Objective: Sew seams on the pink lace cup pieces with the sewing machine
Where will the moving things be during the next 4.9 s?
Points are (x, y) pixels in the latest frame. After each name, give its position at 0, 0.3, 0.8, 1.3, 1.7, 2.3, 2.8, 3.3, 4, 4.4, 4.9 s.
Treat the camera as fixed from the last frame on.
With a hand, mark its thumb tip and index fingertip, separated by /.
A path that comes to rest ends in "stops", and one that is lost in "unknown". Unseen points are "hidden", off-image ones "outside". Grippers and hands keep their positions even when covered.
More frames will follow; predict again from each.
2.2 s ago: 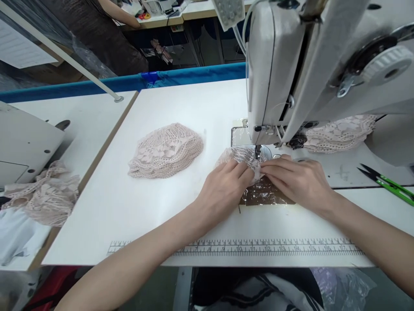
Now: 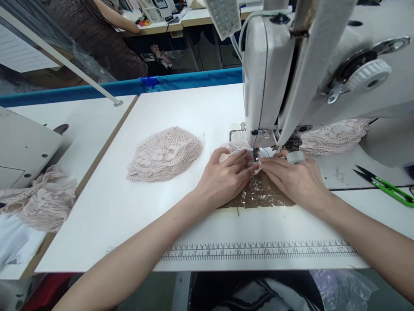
pink lace cup piece: (239, 157) (237, 157) (235, 157) (236, 154) (236, 149) (236, 147) (257, 185) (266, 168) (268, 168) (268, 167) (273, 162)
left hand: (250, 172)/(258, 167) (255, 188)/(260, 176) (257, 191)/(260, 176) (258, 188)/(260, 171) (258, 185)/(259, 168) (255, 179)/(256, 165) (244, 175)/(248, 170) (239, 171)/(255, 167) (244, 179)/(259, 170) (244, 177)/(259, 169) (251, 175)/(259, 168)
right hand: (269, 165)/(263, 166) (271, 176)/(261, 172) (273, 175)/(261, 170) (275, 171)/(262, 163) (275, 169)/(261, 161) (275, 169)/(261, 161) (261, 184)/(256, 184) (265, 175)/(272, 174) (268, 172)/(262, 153) (267, 172)/(260, 155) (272, 178)/(262, 172)

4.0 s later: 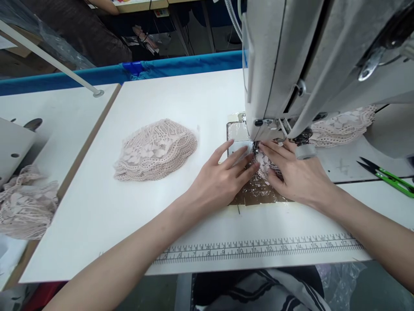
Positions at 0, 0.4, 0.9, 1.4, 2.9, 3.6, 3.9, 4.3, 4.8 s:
pink lace cup piece: (269, 162) (269, 162) (275, 156) (271, 155) (270, 154) stops
left hand: (244, 174)/(260, 165) (243, 174)/(259, 164) (251, 171)/(260, 162) (248, 176)/(259, 169) (250, 176)/(258, 169) (249, 172)/(255, 164) (250, 174)/(256, 165) (249, 171)/(254, 160) (251, 170)/(254, 156)
right hand: (269, 166)/(262, 147) (268, 167)/(260, 149) (274, 173)/(263, 167) (273, 173)/(265, 178) (268, 178)/(261, 172) (267, 178)/(261, 171) (267, 178)/(260, 171) (264, 176)/(258, 165) (264, 174)/(257, 160)

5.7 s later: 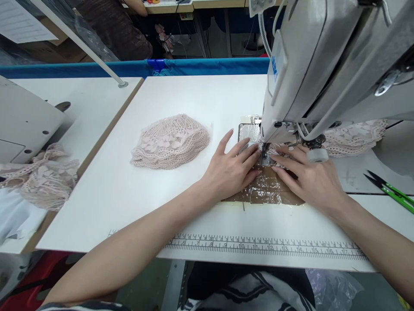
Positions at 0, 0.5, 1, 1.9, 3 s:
pink lace cup piece: (276, 153) (277, 152) (270, 201) (256, 202) (285, 245)
left hand: (261, 170)/(263, 152) (260, 171)/(264, 155) (252, 160)/(247, 172) (272, 166)/(257, 177) (294, 233)/(298, 222)
right hand: (278, 167)/(273, 157) (280, 165)/(274, 158) (277, 190)/(262, 163) (294, 190)/(289, 200) (289, 202)/(272, 194)

